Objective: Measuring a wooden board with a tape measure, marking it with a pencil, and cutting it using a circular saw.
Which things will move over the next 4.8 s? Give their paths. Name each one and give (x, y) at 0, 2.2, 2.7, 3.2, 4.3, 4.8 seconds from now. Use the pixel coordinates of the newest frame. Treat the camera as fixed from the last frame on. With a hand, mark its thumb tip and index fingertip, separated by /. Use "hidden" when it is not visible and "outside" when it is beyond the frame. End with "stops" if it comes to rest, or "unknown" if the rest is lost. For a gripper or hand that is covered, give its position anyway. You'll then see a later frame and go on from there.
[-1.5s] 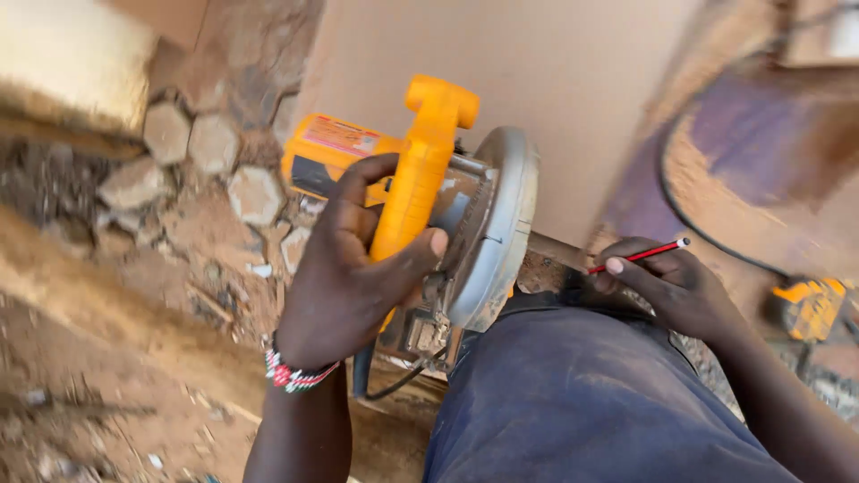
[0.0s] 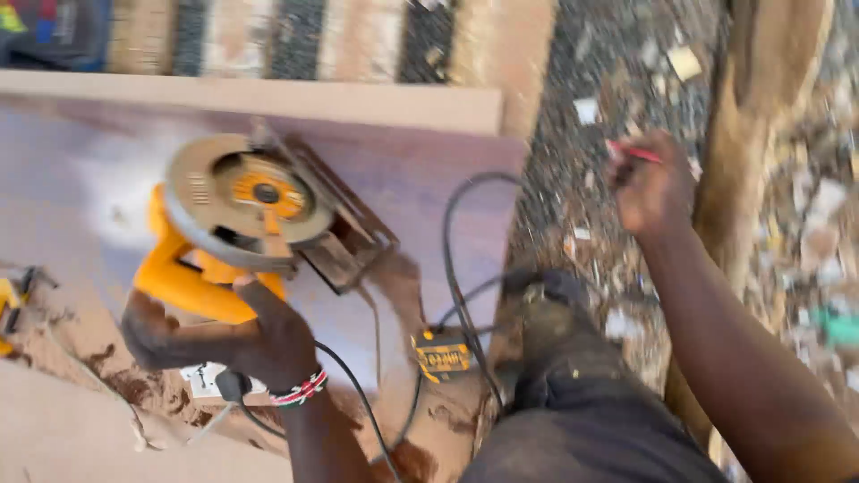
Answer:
red pencil: (635, 152) hidden hidden hidden hidden (448, 336)
yellow C-clamp: hidden (472, 112) (548, 125) hidden (380, 297) (384, 291)
right hand: (645, 129)/(623, 143) (460, 150)/(458, 148) (538, 186)/(538, 187) (540, 128)/(501, 139) (424, 243)/(409, 246) (451, 373)/(429, 320)

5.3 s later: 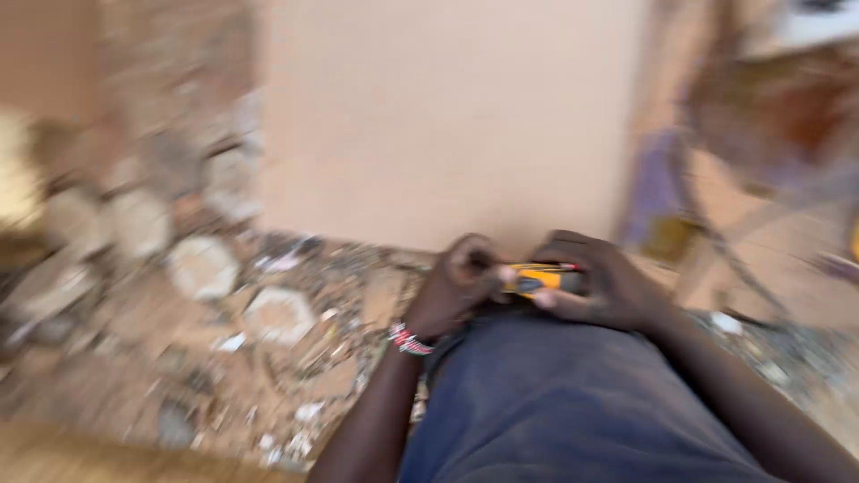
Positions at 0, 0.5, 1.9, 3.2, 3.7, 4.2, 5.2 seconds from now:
red pencil: (553, 266) (575, 254) (609, 256) (534, 256) stops
yellow and black tape measure: (540, 279) (543, 260) (580, 259) (643, 244) stops
left hand: (513, 270)/(502, 257) (251, 217)/(253, 210) (558, 301)/(560, 250) (588, 311)/(588, 276) (593, 310)/(591, 280) stops
right hand: (531, 306)/(524, 271) (538, 267)/(543, 257) (580, 273)/(593, 250) (501, 254)/(504, 243) stops

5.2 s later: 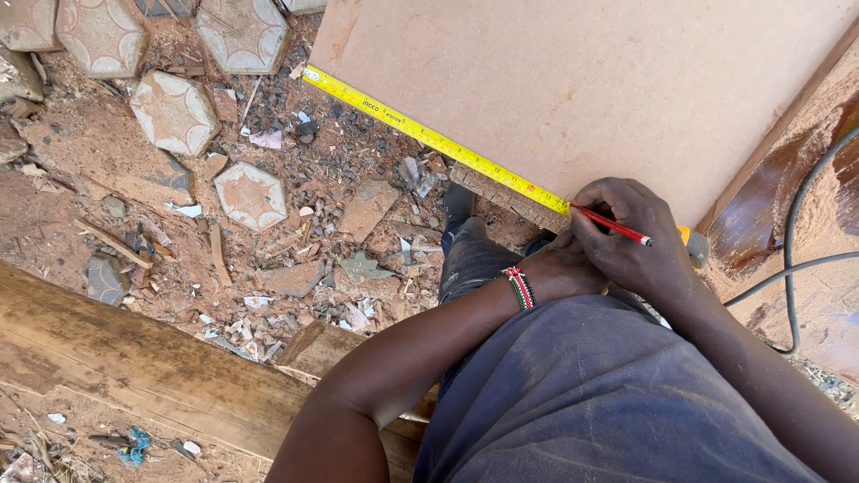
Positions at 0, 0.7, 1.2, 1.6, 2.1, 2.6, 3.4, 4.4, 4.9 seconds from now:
red pencil: (611, 224) (620, 221) (611, 224) (613, 223) (685, 244) (667, 299) (417, 8) outside outside
yellow and black tape measure: (693, 244) (696, 239) (696, 239) (696, 240) (639, 238) (643, 251) (372, 7) outside outside
left hand: (609, 293)/(616, 266) (615, 293)/(625, 256) (616, 289)/(624, 260) (618, 292)/(622, 259) (608, 276)/(636, 235) (591, 247)/(628, 232) outside/(404, 2) outside outside
right hand: (570, 206)/(576, 198) (575, 204)/(583, 196) (568, 205)/(573, 197) (571, 205)/(576, 195) (632, 202)/(620, 189) (640, 263)/(637, 248) outside outside outside

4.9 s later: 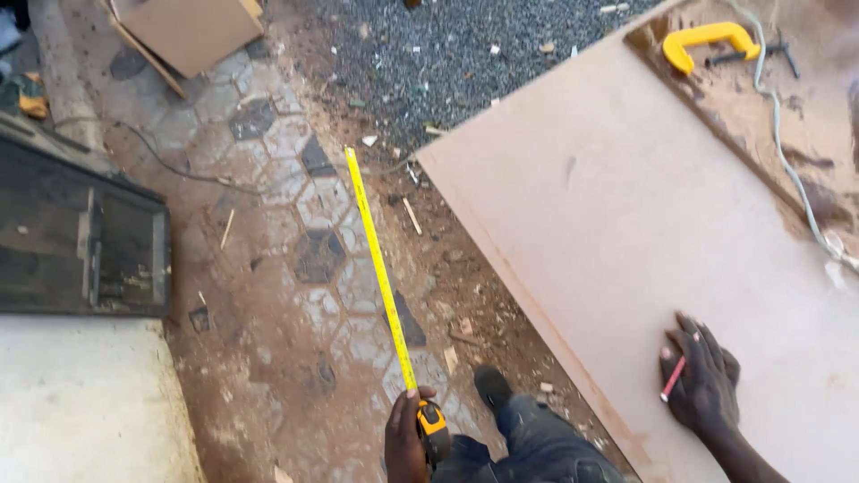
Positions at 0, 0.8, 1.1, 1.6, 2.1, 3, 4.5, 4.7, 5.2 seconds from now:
red pencil: (675, 376) outside outside outside outside (388, 185) (522, 80) (527, 83) (526, 89)
yellow and black tape measure: (431, 427) (303, 162) (321, 106) (422, 48) outside (586, 48) (569, 41) stops
left hand: (411, 392)/(437, 398) (308, 139)/(321, 158) (335, 88)/(344, 106) (445, 45)/(444, 59) (525, 14)/(511, 27) (570, 81)/(577, 68) (572, 71)/(573, 74) stops
right hand: (671, 357)/(672, 338) outside/(249, 18) outside outside outside (405, 177)/(405, 185) (542, 78)/(546, 84) (545, 84)/(546, 86) (544, 90)/(544, 90)

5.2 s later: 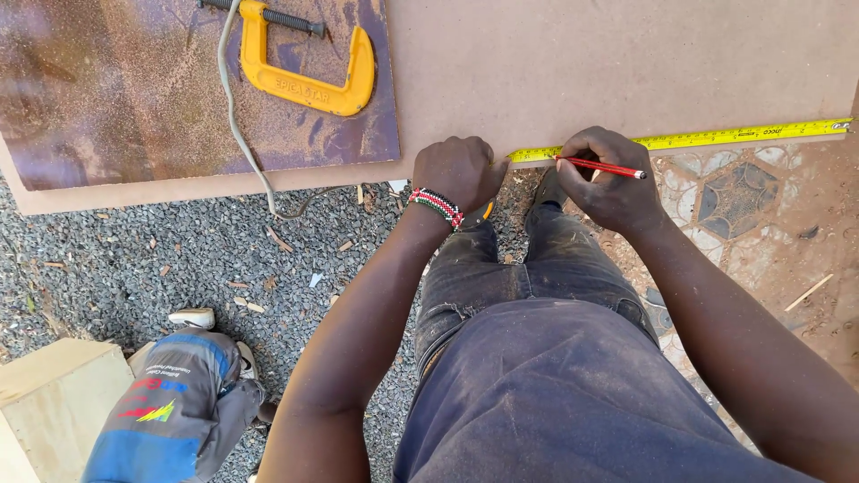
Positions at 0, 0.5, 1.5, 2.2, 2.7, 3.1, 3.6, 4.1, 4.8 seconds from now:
red pencil: (600, 166) (601, 168) (624, 173) (649, 229) (656, 211) (491, 110) (390, 132) (424, 80) (524, 131)
yellow and black tape measure: (483, 211) (482, 213) (470, 214) (280, 175) (173, 66) (101, 46) stops
glossy dark purple-brown board: (195, 87) (195, 87) (195, 87) (195, 87) (195, 87) (195, 87) outside outside outside
left hand: (501, 162)/(483, 167) (502, 160)/(483, 167) (508, 167)/(483, 179) (297, 131)/(302, 135) (177, 50)/(166, 19) (69, 77)/(59, 83) (15, 99)/(15, 128) (64, 105)/(71, 144) (177, 168)/(144, 192)
right hand: (563, 158)/(567, 155) (562, 162)/(564, 157) (570, 185)/(576, 178) (602, 243)/(601, 243) (606, 202)/(580, 204) (459, 112)/(456, 78) (354, 128)/(388, 81) (383, 63)/(431, 52) (483, 120)/(524, 97)

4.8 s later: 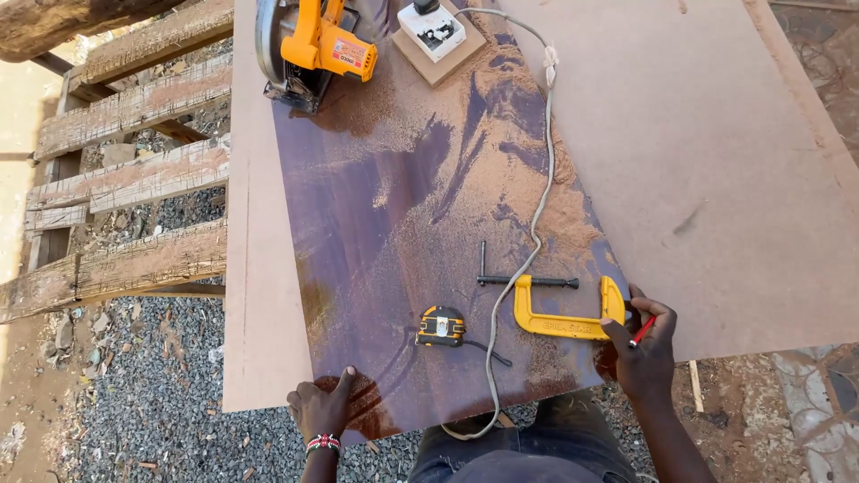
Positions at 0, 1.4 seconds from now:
red pencil: (643, 331) (717, 438)
glossy dark purple-brown board: (429, 215) (487, 212)
left hand: (351, 369)/(315, 390) (334, 250)/(325, 269)
right hand: (607, 324)/(635, 306) (680, 386)/(671, 424)

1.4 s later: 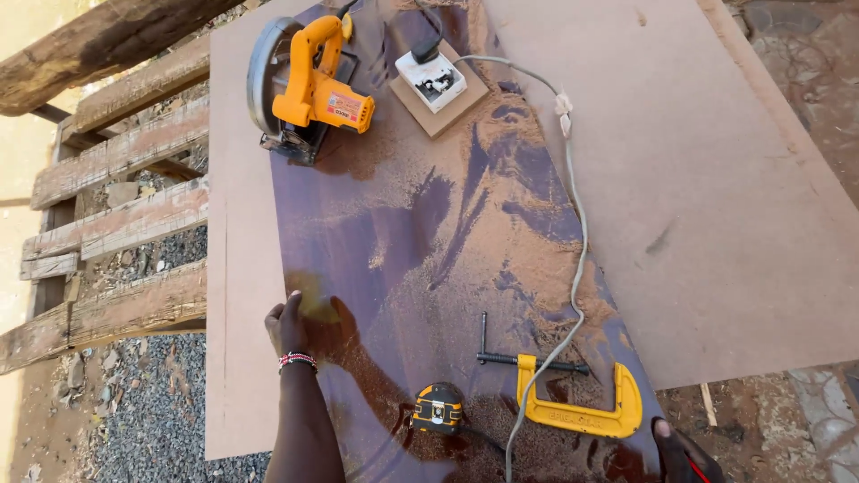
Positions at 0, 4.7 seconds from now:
red pencil: (697, 470) (669, 423)
glossy dark purple-brown board: (436, 248) (427, 197)
right hand: (655, 413)/(650, 455) (647, 385)/(620, 359)

